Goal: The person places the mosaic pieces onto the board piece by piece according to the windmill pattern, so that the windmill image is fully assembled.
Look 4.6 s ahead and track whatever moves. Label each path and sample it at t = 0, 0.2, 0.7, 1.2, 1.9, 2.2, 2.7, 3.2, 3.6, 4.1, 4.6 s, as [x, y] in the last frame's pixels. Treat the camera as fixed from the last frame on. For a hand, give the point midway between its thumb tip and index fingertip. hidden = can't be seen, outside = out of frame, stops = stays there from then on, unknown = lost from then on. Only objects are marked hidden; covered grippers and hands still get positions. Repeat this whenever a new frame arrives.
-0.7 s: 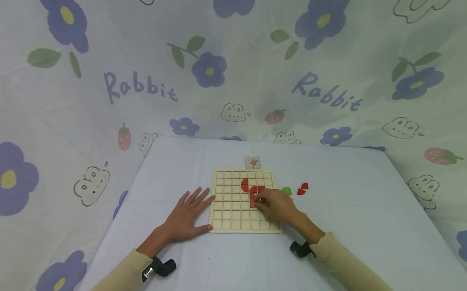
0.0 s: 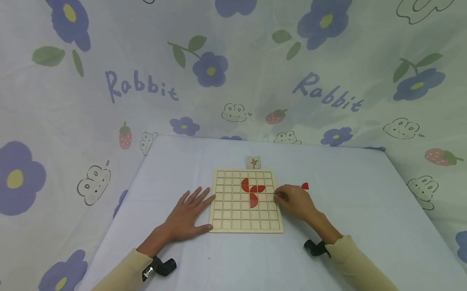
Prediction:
red quarter-circle tile: [301, 192] [301, 192] [301, 192] [301, 191] [302, 193] [299, 196] [296, 196] [283, 190] [273, 189] [262, 186] [250, 190]
right hand: [271, 198] [278, 197] [294, 192] [298, 196] [299, 196] [297, 198] [294, 200] [276, 193] [268, 189] [257, 187] [246, 191]

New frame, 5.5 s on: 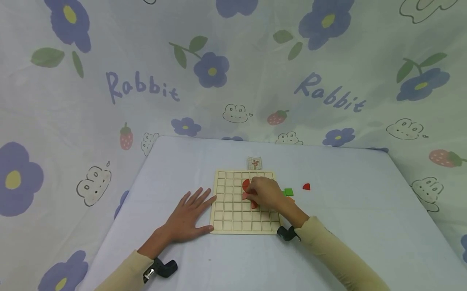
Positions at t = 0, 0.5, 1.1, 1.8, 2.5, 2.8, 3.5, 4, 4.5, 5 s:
red quarter-circle tile: [306, 187] [306, 187] [306, 187] [306, 187] [305, 187] [305, 186] [301, 181] [290, 176] [263, 180] [245, 186]
right hand: [242, 199] [243, 199] [257, 191] [285, 183] [303, 188] [301, 188] [296, 181] [284, 169] [256, 181] [239, 186]

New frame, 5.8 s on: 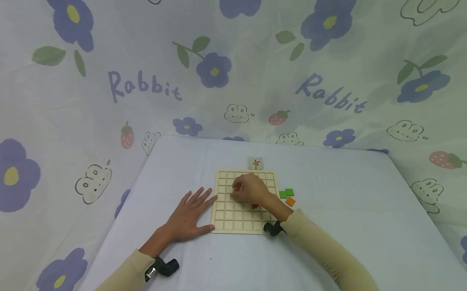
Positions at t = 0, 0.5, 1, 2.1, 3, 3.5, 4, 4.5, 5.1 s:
right hand: [228, 193] [233, 194] [231, 199] [246, 199] [283, 209] [288, 205] [286, 194] [286, 192] [287, 196]

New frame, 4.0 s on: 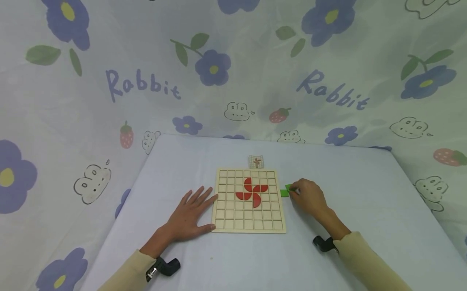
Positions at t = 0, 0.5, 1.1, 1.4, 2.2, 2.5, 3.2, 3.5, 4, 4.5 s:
green square tile: [289, 188] [289, 187] [291, 190] [292, 188] [248, 210] [245, 212] [248, 211] [251, 211] [249, 208] [247, 205]
right hand: [288, 193] [287, 192] [289, 195] [288, 192] [244, 214] [239, 216] [242, 217] [245, 217] [243, 213] [243, 212]

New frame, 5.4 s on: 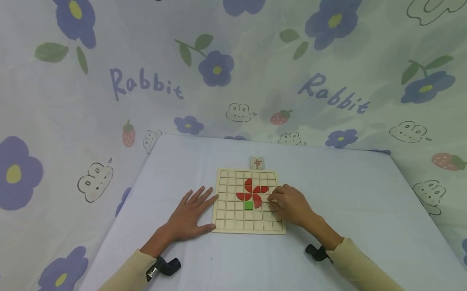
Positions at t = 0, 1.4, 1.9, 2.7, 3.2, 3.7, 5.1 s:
orange square tile: [299, 200] [299, 200] [299, 200] [299, 200] [297, 201] [281, 203] [248, 215]
right hand: [266, 205] [251, 211] [249, 210] [287, 202] [294, 206] [277, 207] [246, 222]

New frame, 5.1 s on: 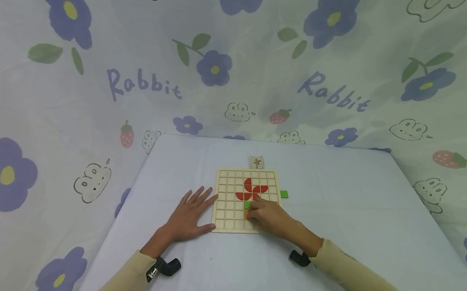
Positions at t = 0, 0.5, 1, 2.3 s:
green square tile: [284, 194] [284, 194] [284, 195] [247, 226]
right hand: [245, 222] [265, 206] [281, 199] [245, 232]

